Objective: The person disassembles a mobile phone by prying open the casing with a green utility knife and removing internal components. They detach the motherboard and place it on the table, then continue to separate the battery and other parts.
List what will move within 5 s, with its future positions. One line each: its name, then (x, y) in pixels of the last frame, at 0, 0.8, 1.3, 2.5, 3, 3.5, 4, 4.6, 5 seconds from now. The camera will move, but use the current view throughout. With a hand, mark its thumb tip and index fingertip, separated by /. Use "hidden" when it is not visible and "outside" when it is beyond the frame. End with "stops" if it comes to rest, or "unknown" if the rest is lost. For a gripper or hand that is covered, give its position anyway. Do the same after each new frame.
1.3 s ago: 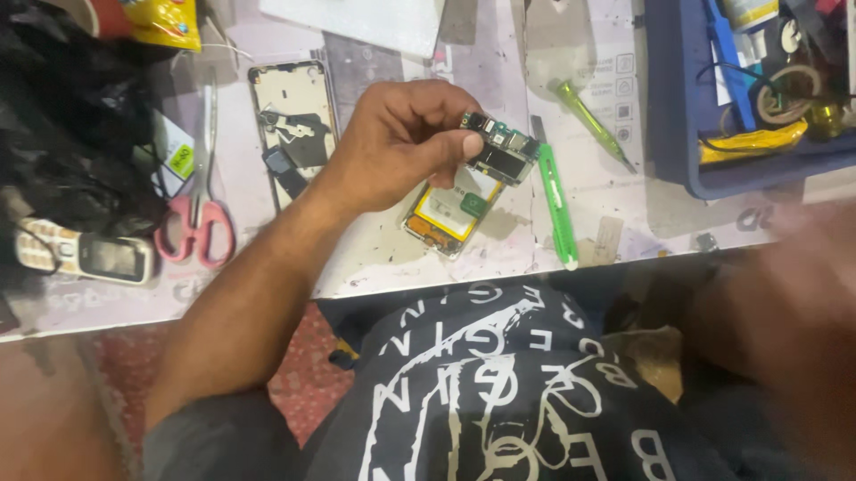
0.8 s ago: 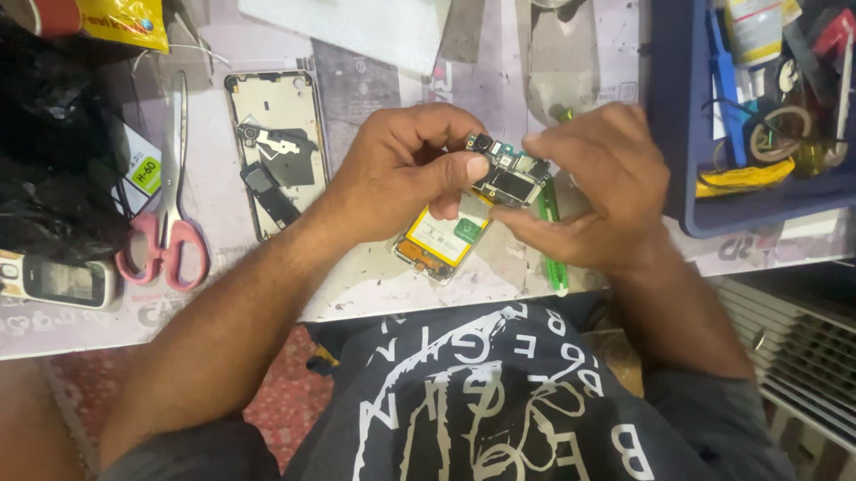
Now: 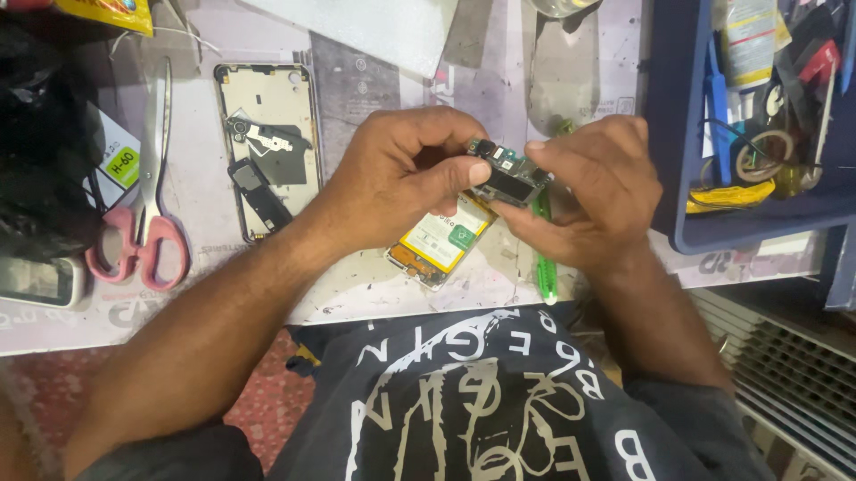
phone motherboard: (508, 172) (486, 174) (494, 178) (514, 164) (522, 159) (528, 165) (532, 160) (519, 157) (519, 160)
left hand: (481, 169)/(490, 161) (485, 173)/(468, 155) (479, 178)/(475, 154) (477, 175)/(498, 134) (476, 176)/(502, 121) (468, 192)/(501, 132) (477, 174)/(501, 116) (470, 162)/(489, 105) (473, 195)/(497, 141)
right hand: (490, 192)/(534, 150) (481, 188)/(515, 162) (488, 192)/(525, 156) (542, 161)/(556, 180) (546, 160)/(561, 179) (556, 166)/(572, 182) (550, 161)/(575, 183) (547, 163)/(559, 183) (543, 166)/(571, 169)

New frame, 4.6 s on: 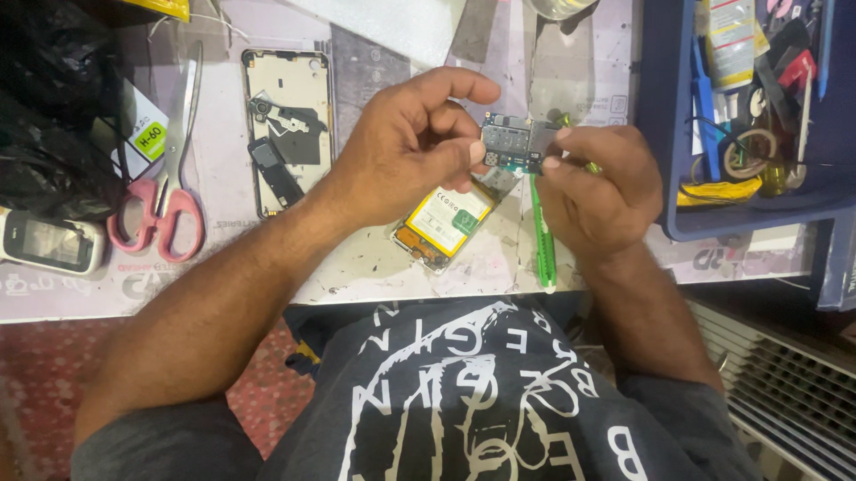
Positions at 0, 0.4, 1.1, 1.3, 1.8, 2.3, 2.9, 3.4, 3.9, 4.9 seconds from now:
phone motherboard: (519, 143) (519, 142) (506, 161) (503, 158) (509, 156) (508, 154) (506, 159) (510, 167) (513, 170) (507, 147)
left hand: (474, 147)/(492, 95) (476, 171)/(499, 115) (475, 148)/(487, 121) (475, 145)/(486, 117) (483, 176)/(504, 117) (481, 173)/(503, 113) (479, 172)/(495, 144) (484, 179)/(501, 161) (491, 184)/(504, 163) (482, 150)/(495, 126)
right hand: (545, 151)/(556, 165) (541, 154)/(567, 152) (501, 181)/(532, 120) (504, 185)/(541, 122) (494, 194)/(551, 140) (490, 193)/(551, 138) (490, 199)/(546, 141) (520, 175)/(532, 154) (524, 173)/(537, 161) (524, 198)/(549, 135)

